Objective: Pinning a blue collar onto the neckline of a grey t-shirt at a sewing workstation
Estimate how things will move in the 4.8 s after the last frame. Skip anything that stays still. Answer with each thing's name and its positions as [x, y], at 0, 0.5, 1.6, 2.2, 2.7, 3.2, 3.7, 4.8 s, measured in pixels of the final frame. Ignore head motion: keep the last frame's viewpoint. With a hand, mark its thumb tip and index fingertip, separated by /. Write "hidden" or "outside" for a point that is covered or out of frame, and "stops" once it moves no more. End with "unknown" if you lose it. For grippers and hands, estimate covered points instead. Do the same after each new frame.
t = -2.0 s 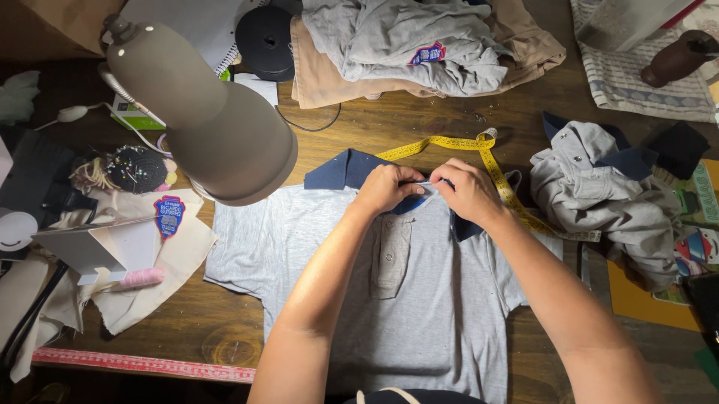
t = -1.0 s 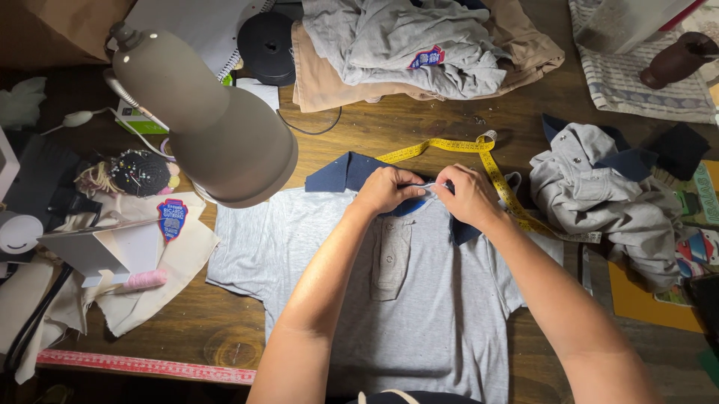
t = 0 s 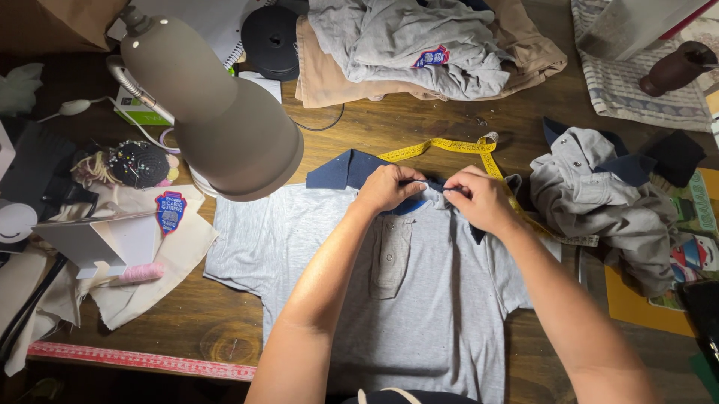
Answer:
black pincushion with pins: [137, 164] [137, 164] [137, 164] [137, 164] [137, 164] [137, 164] [144, 158] [470, 154]
navy blue collar: [364, 169] [365, 171] [366, 169] [366, 169] [361, 167] [367, 169] [450, 197] [369, 165]
grey t-shirt with button placket: [394, 286] [395, 287] [396, 286] [395, 286] [400, 285] [351, 256] [333, 256] [385, 278]
left hand: [425, 186]/[427, 181] [427, 187]/[428, 182] [430, 193]/[426, 185] [432, 189]/[429, 185] [437, 188]/[435, 180] [433, 187]/[433, 176] [411, 174]/[413, 167] [429, 184]/[425, 180]
right hand: [450, 193]/[446, 186] [432, 199]/[442, 192] [452, 191]/[451, 184] [435, 203]/[441, 192] [438, 190]/[440, 185] [254, 216]/[246, 205] [143, 184]/[134, 134] [459, 162]/[492, 140]

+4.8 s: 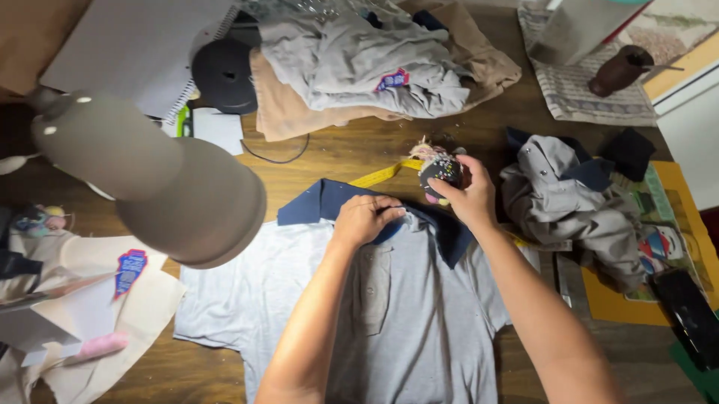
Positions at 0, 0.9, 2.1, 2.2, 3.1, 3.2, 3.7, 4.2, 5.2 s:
left hand: [404, 210]/[400, 206] [400, 207]/[398, 207] [391, 220]/[396, 209] [392, 220]/[396, 209] [397, 215]/[401, 211] [395, 216]/[401, 210] [381, 226]/[398, 207] [380, 230]/[380, 206] [399, 214]/[399, 209]
right hand: [431, 184]/[461, 159] [392, 218]/[395, 222] [400, 218]/[401, 210] [398, 216]/[403, 214] [408, 217]/[407, 206] [410, 218]/[412, 204] [414, 214]/[412, 206] [416, 211]/[410, 197] [419, 210]/[420, 204]

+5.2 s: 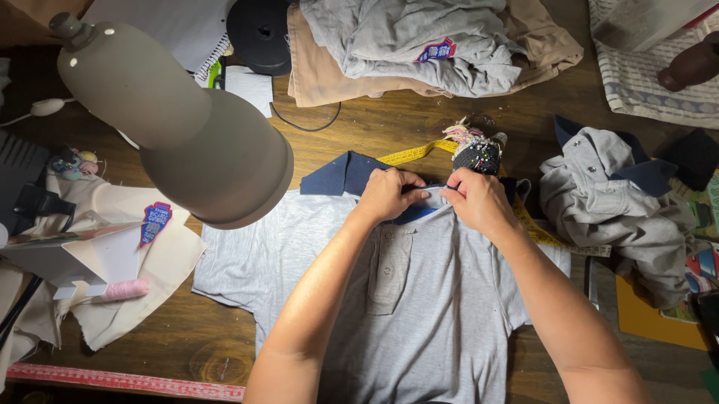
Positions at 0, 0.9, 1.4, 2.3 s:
left hand: [426, 194]/[426, 189] [420, 190]/[422, 190] [419, 190]/[417, 194] [400, 203]/[403, 180]
right hand: [447, 192]/[449, 186] [432, 183]/[427, 174] [422, 181]/[431, 164] [466, 174]/[457, 176]

